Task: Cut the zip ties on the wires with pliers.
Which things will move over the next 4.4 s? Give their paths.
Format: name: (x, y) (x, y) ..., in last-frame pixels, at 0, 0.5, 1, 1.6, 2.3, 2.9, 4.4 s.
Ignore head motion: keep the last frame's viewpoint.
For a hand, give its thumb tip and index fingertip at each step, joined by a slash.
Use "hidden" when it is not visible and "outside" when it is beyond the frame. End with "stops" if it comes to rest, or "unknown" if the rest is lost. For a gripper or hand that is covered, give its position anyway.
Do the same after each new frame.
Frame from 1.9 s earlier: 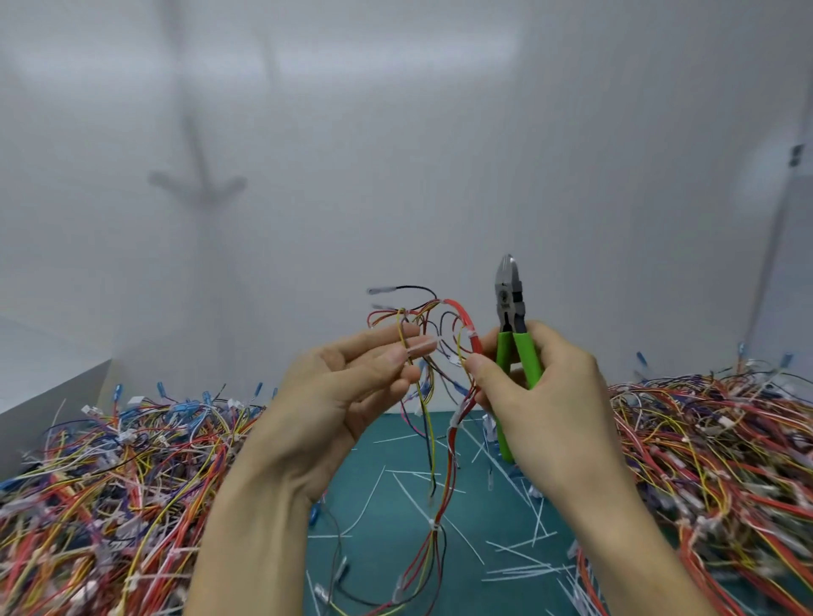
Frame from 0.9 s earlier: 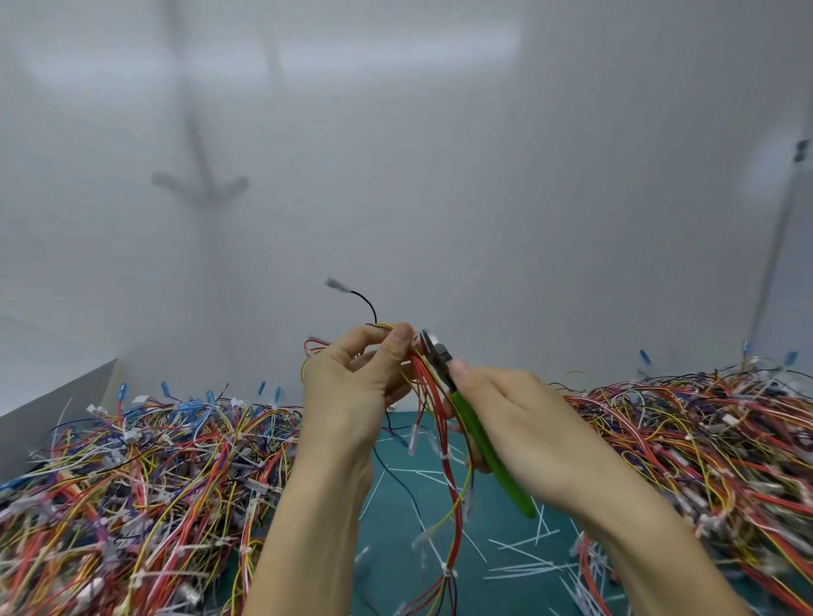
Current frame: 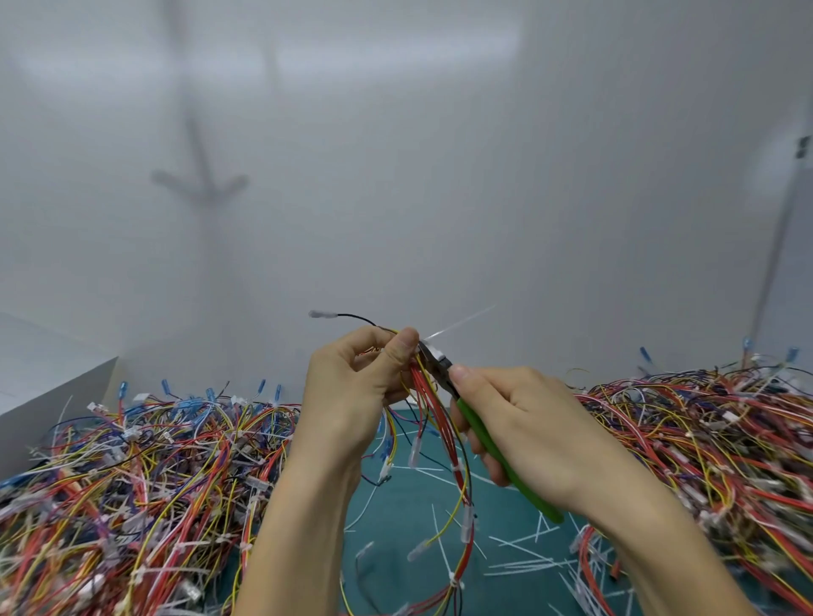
green-handled cutting pliers: (451, 387) (452, 389) (489, 353) (547, 325) (531, 329) (439, 386) (455, 381)
multicolored wire bundle: (434, 404) (435, 405) (459, 393) (495, 387) (435, 392) (419, 398) (431, 397)
left hand: (418, 329)/(422, 358) (415, 329)/(416, 353) (412, 344)/(424, 354) (421, 393)/(394, 368) (439, 394)/(453, 387) (408, 364)/(422, 356) (419, 358)/(431, 363)
right hand: (452, 356)/(465, 423) (452, 356)/(462, 432) (446, 378)/(456, 388) (499, 341)/(497, 345) (496, 347)/(482, 346) (434, 381)/(449, 438) (444, 373)/(476, 421)

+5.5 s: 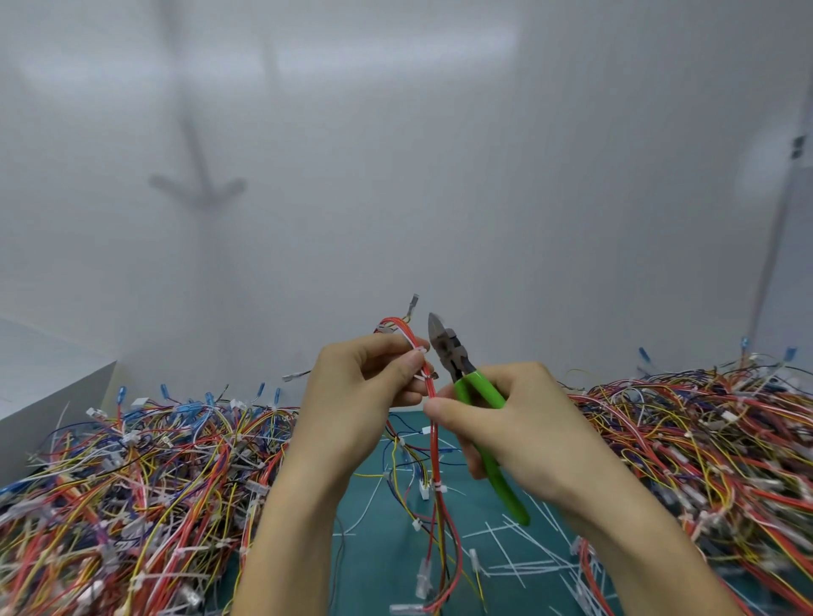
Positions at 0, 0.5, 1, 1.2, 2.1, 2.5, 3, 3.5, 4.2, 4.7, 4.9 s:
green-handled cutting pliers: (464, 376) (525, 332) (498, 339) (496, 339) (448, 400) (446, 394) (456, 398) (536, 337) (440, 396) (520, 371) (524, 381)
multicolored wire bundle: (432, 400) (477, 380) (447, 381) (428, 380) (417, 367) (418, 368) (416, 364) (483, 393) (419, 428) (381, 424) (377, 410)
left hand: (416, 353)/(430, 352) (479, 408)/(482, 403) (437, 402)/(447, 398) (417, 384)/(427, 387) (406, 363)/(413, 358) (410, 365)/(416, 358) (406, 361)/(413, 353) (457, 438)/(471, 423) (393, 354)/(412, 398) (367, 385)/(359, 344) (359, 381)/(354, 326)
right hand: (422, 396)/(442, 420) (482, 348)/(478, 369) (461, 362)/(454, 362) (466, 342)/(450, 371) (446, 378)/(455, 453) (445, 376)/(466, 455) (453, 367)/(460, 445) (489, 332)/(480, 355) (406, 458)/(395, 405) (508, 421)/(492, 412) (493, 379)/(499, 409)

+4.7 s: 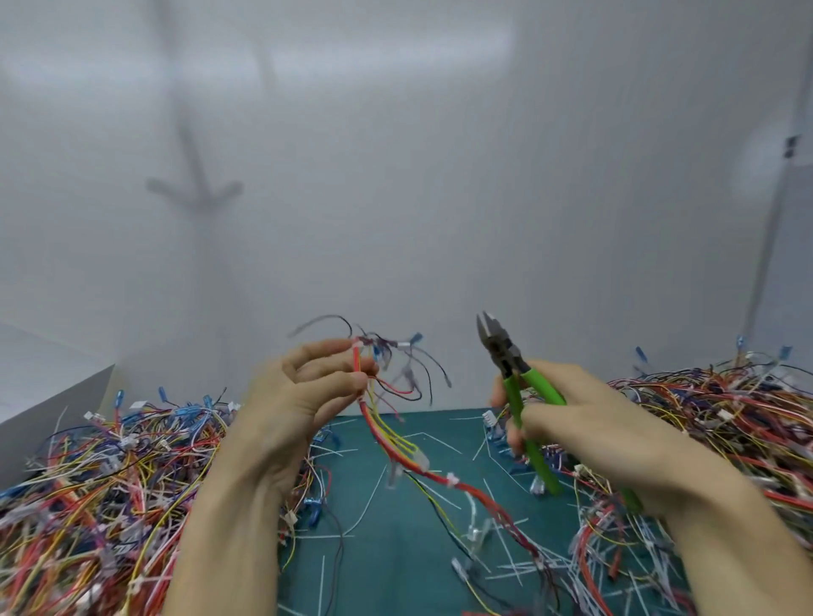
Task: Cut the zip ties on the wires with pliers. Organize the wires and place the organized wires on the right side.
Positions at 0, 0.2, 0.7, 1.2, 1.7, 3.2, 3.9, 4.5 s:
green-handled cutting pliers: (514, 372) (519, 381) (504, 486) (493, 568) (472, 518) stops
multicolored wire bundle: (379, 425) (374, 411) (362, 397) (355, 398) (399, 406) (449, 402) (454, 388) (518, 361)
left hand: (364, 387)/(356, 346) (356, 383)/(351, 328) (346, 366)/(342, 297) (344, 370)/(335, 301) (395, 390)/(402, 340) (441, 353)/(431, 338) (442, 327)/(411, 314) (423, 356)/(432, 351)
right hand: (504, 422)/(489, 413) (489, 379)/(496, 410) (465, 477)/(495, 461) (447, 484)/(475, 465) (516, 295)/(496, 315) (444, 354)/(480, 273) (425, 354)/(427, 350) (504, 311)/(496, 301)

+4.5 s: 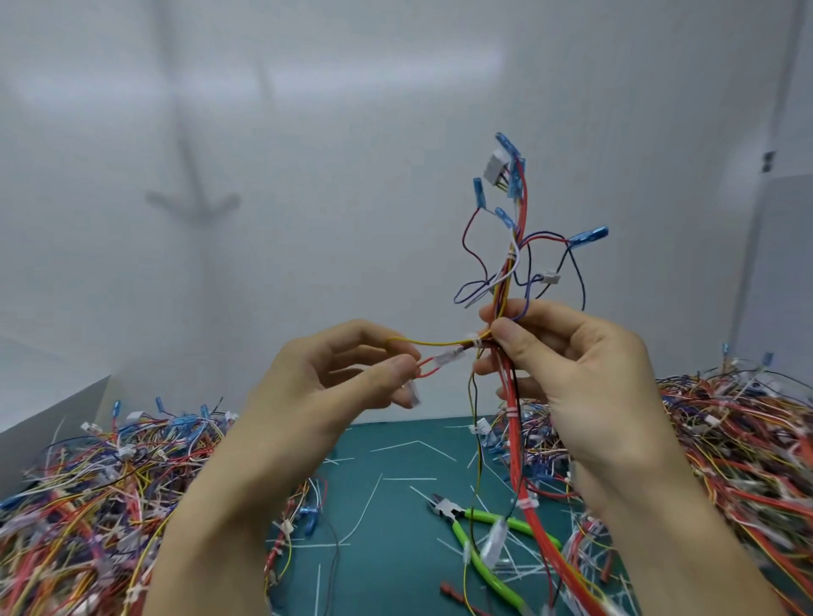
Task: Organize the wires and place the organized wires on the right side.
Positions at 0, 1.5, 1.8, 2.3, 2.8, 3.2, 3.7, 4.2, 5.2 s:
multicolored wire bundle: (506, 368) (457, 382) (419, 385) (429, 384) (418, 385) (414, 377) (382, 371) (385, 371) (468, 381)
left hand: (415, 365)/(424, 360) (453, 380)/(455, 373) (411, 358)/(418, 354) (428, 366)/(441, 346) (430, 376)/(432, 348) (418, 366)/(422, 336) (384, 351)/(386, 322) (386, 349)/(384, 322) (480, 370)/(443, 353)
right hand: (492, 321)/(484, 311) (453, 350)/(453, 332) (475, 349)/(454, 345) (430, 361)/(423, 349) (460, 363)/(436, 369) (434, 419)/(423, 414) (479, 348)/(461, 368) (465, 354)/(446, 381) (459, 352)/(447, 350)

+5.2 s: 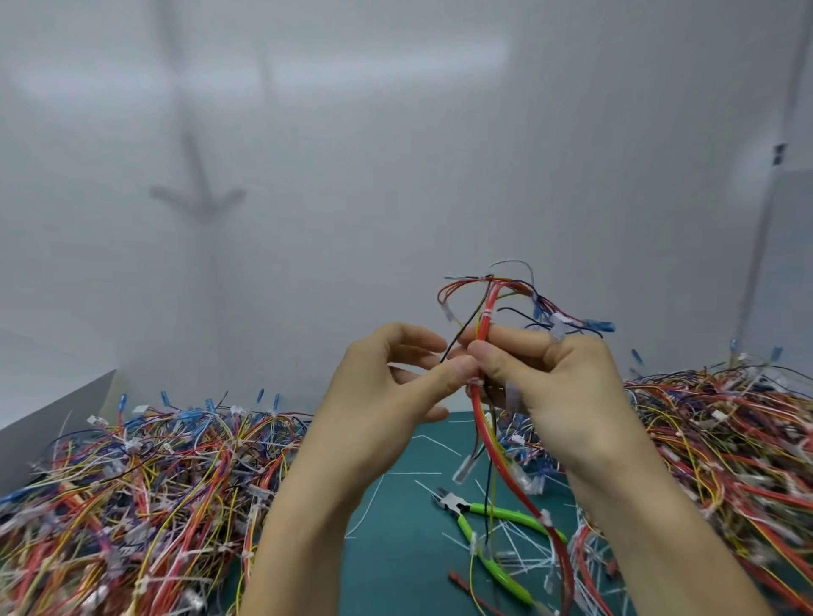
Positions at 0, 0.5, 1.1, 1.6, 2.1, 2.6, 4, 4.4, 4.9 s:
multicolored wire bundle: (476, 375) (493, 351) (522, 324) (540, 310) (535, 304) (504, 281) (431, 378) (430, 377) (482, 370)
left hand: (488, 364)/(450, 347) (501, 406)/(471, 414) (490, 463)/(460, 431) (437, 441)/(448, 458) (458, 422)/(459, 433) (388, 326)/(403, 331) (414, 341)/(415, 308) (404, 328)/(405, 297) (471, 364)/(478, 389)
right hand: (466, 345)/(455, 343) (504, 321)/(496, 325) (547, 307)/(544, 297) (573, 295)/(577, 287) (586, 290)/(588, 283) (565, 296)/(568, 280) (447, 433)/(440, 441) (430, 405)/(417, 391) (490, 331)/(479, 332)

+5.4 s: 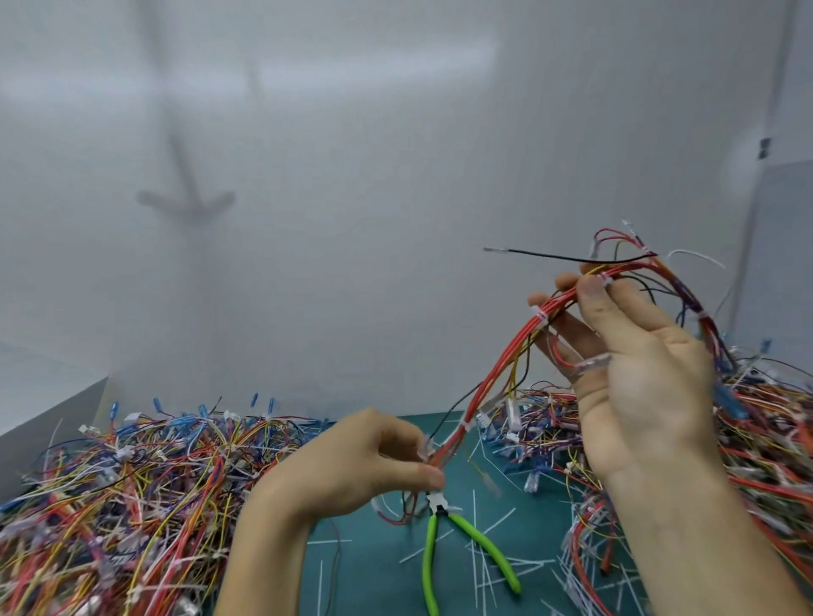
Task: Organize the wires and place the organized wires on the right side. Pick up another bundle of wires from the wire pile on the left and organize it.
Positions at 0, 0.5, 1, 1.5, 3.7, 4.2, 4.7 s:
multicolored wire bundle: (533, 324) (509, 302) (538, 379) (565, 396) hidden hidden hidden
left hand: (447, 472)/(432, 480) (356, 339)/(371, 343) (406, 447)/(414, 443) (432, 463)/(439, 466) unknown
right hand: (580, 278)/(572, 274) (574, 286)/(567, 282) (541, 318)/(508, 300) (572, 355)/(562, 349) (427, 347)/(391, 345) (414, 352)/(394, 345) (411, 360)/(391, 362)

